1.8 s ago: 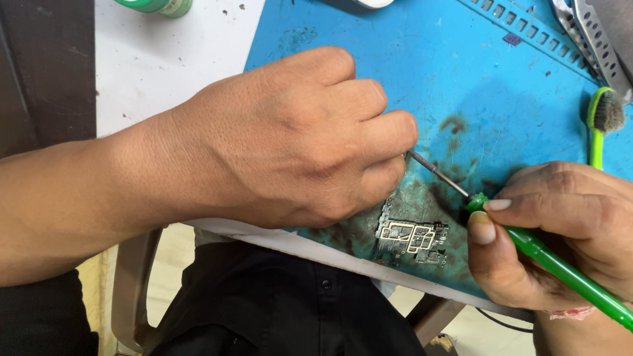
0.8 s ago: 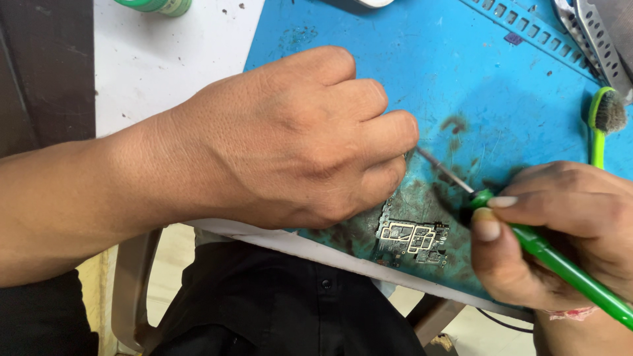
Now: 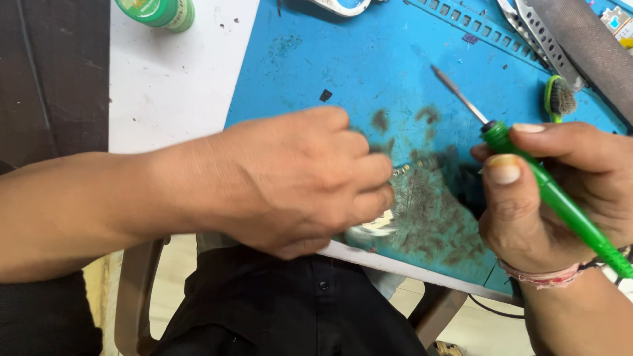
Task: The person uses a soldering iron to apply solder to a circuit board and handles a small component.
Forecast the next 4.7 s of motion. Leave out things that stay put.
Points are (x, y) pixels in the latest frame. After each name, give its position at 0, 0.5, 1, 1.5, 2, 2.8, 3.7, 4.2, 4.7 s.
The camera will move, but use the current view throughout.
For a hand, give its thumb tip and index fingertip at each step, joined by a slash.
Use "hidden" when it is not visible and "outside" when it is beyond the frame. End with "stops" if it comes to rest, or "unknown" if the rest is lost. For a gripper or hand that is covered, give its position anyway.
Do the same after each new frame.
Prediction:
green soldering iron: (529, 170) (564, 154) (568, 155) (569, 152) (503, 226) (488, 229) stops
phone circuit board: (377, 218) (381, 184) (387, 146) (369, 38) (355, 68) (345, 68) stops
left hand: (336, 228)/(365, 188) (345, 176)/(380, 144) (326, 118)/(345, 129) (342, 150)/(335, 153) (332, 169)/(305, 156) (350, 171)/(319, 162) (354, 169)/(319, 162) (352, 169)/(314, 164) (352, 171)/(314, 165)
right hand: (502, 168)/(527, 155) (548, 149)/(563, 128) (553, 158)/(565, 140) (532, 172)/(547, 155) (469, 193)/(486, 187) (442, 207)/(457, 195) (439, 202)/(453, 194) stops

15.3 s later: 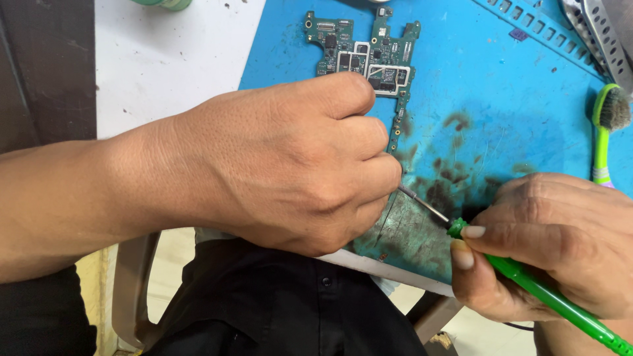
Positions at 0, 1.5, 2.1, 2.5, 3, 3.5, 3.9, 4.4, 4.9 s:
green soldering iron: (506, 265) (507, 263) (506, 262) (551, 219) (513, 270) (504, 271) stops
right hand: (454, 228)/(474, 223) (453, 224)/(478, 221) (460, 224)/(479, 221) (486, 213)/(506, 207) (480, 233)/(490, 226) (464, 236)/(482, 228) (458, 235)/(472, 224) stops

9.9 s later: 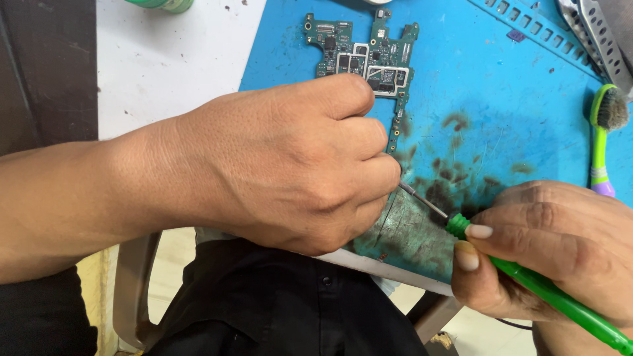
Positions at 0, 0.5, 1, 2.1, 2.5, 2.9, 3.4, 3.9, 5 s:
green soldering iron: (507, 265) (506, 265) (574, 250) (556, 253) (558, 256) (540, 263) (550, 257) (565, 248) (507, 251)
phone circuit board: (369, 68) (369, 67) (367, 22) (334, 241) (334, 238) (334, 238) (344, 237) (384, 238) (370, 238)
left hand: (363, 190)/(327, 181) (365, 185)/(321, 179) (327, 166)/(365, 146) (370, 180)/(337, 151) (372, 170)/(371, 149) (336, 173)/(331, 141) (321, 251)/(337, 204) (372, 231)/(350, 177) (361, 152)/(304, 153)
right hand: (463, 226)/(484, 218) (463, 228)/(487, 224) (528, 240)/(556, 228) (521, 231)/(543, 235) (523, 231)/(545, 225) (511, 231)/(539, 222) (508, 235)/(539, 227) (531, 225)/(556, 221) (463, 226)/(488, 212)

